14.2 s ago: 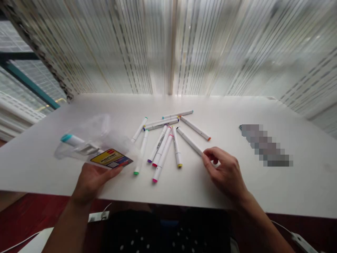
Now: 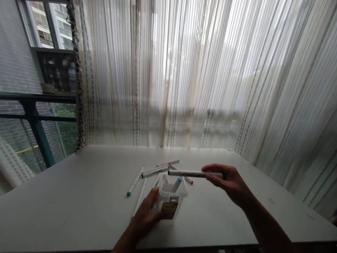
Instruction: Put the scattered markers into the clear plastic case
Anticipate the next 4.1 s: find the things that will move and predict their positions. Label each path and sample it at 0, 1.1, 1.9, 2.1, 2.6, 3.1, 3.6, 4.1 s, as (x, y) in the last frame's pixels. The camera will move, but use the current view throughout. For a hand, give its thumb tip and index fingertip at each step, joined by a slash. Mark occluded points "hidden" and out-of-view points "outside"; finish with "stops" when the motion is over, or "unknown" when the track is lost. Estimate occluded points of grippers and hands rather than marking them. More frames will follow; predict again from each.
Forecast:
clear plastic case: (172, 199) (169, 200) (169, 198) (169, 200) (167, 201) (170, 196) (173, 190) (176, 184)
black-capped marker: (195, 174) (177, 188) (176, 187) (176, 187) (177, 190) (179, 193) hidden hidden
orange-capped marker: (185, 178) (181, 174) (199, 164) (192, 169) (167, 184) (163, 189) hidden hidden
green-capped marker: (140, 199) (140, 199) (140, 199) (140, 199) (140, 199) (140, 199) (140, 199) (130, 196)
left hand: (166, 209)/(165, 189) (167, 210)/(165, 193) (167, 211)/(165, 193) (167, 211)/(166, 193) (168, 211)/(166, 192) (165, 210)/(166, 188) (156, 201)/(157, 189) (152, 198)/(152, 184)
right hand: (203, 175)/(201, 173) (189, 181)/(188, 182) (218, 160)/(215, 163) (212, 156)/(210, 159) (168, 178)/(164, 176) (167, 217)/(166, 198) unknown

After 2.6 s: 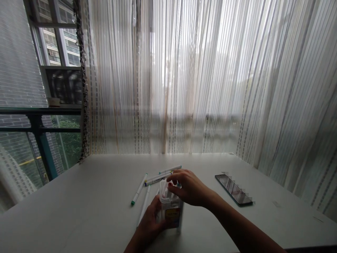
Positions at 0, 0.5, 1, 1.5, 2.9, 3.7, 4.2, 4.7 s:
clear plastic case: (171, 207) (174, 203) (177, 196) (180, 190) (156, 199) (159, 201) (161, 202) (160, 203)
black-capped marker: (181, 196) (183, 199) hidden hidden (150, 196) (152, 200) (154, 203) (156, 200)
orange-capped marker: (171, 190) (166, 196) hidden hidden (159, 193) (156, 194) (154, 194) (164, 195)
teal-capped marker: (170, 169) (170, 169) (170, 169) (170, 169) (171, 169) (175, 151) (155, 173) (151, 185)
green-capped marker: (144, 206) (144, 206) (144, 206) (135, 203) (138, 195) stops
left hand: (173, 218)/(170, 199) (170, 217)/(170, 195) (160, 208)/(161, 197) (157, 206)/(155, 192) (157, 204)/(149, 188) unknown
right hand: (171, 184)/(167, 182) (173, 225)/(171, 205) unknown

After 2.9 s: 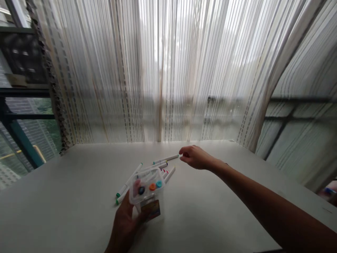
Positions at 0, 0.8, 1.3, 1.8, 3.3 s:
clear plastic case: (148, 195) (152, 198) stops
black-capped marker: (142, 193) (144, 198) (145, 201) (148, 197) (142, 199)
orange-capped marker: (152, 189) (149, 191) (146, 192) (159, 193) (158, 193)
teal-capped marker: (166, 160) (172, 140) (145, 169) (141, 184) (142, 192)
yellow-capped marker: (154, 166) (154, 166) (154, 166) (154, 166) (156, 153)
right hand: (181, 158)/(179, 157) (178, 138)/(179, 142) (140, 167)/(143, 167) (137, 177)/(139, 181) (147, 154)/(150, 151)

